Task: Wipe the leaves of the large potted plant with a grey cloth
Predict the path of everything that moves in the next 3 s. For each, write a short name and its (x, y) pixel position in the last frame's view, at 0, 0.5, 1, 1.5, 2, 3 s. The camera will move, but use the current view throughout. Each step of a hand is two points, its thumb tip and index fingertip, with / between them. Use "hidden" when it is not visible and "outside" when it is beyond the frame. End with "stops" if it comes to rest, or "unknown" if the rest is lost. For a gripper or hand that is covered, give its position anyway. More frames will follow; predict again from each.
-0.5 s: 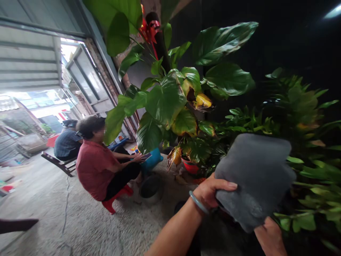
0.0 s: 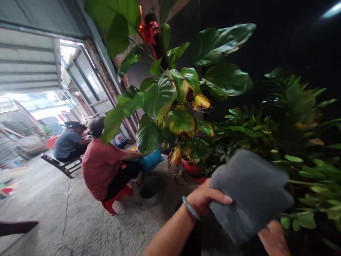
grey cloth: (250, 194) (237, 210) (231, 222) (229, 223) (231, 220) (217, 181)
left hand: (232, 205)/(238, 187) (219, 216)/(225, 199) (218, 226)/(223, 217) (221, 220)/(225, 220) (223, 226)/(227, 215) (215, 196)/(216, 189)

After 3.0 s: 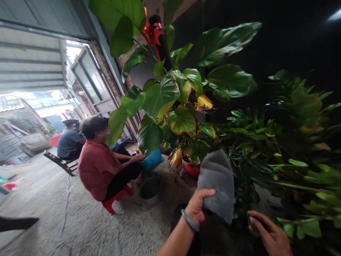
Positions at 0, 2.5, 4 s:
grey cloth: (217, 184) (246, 218) (226, 205)
left hand: (215, 199)/(216, 192) (239, 228)/(238, 211) (222, 212)/(223, 205)

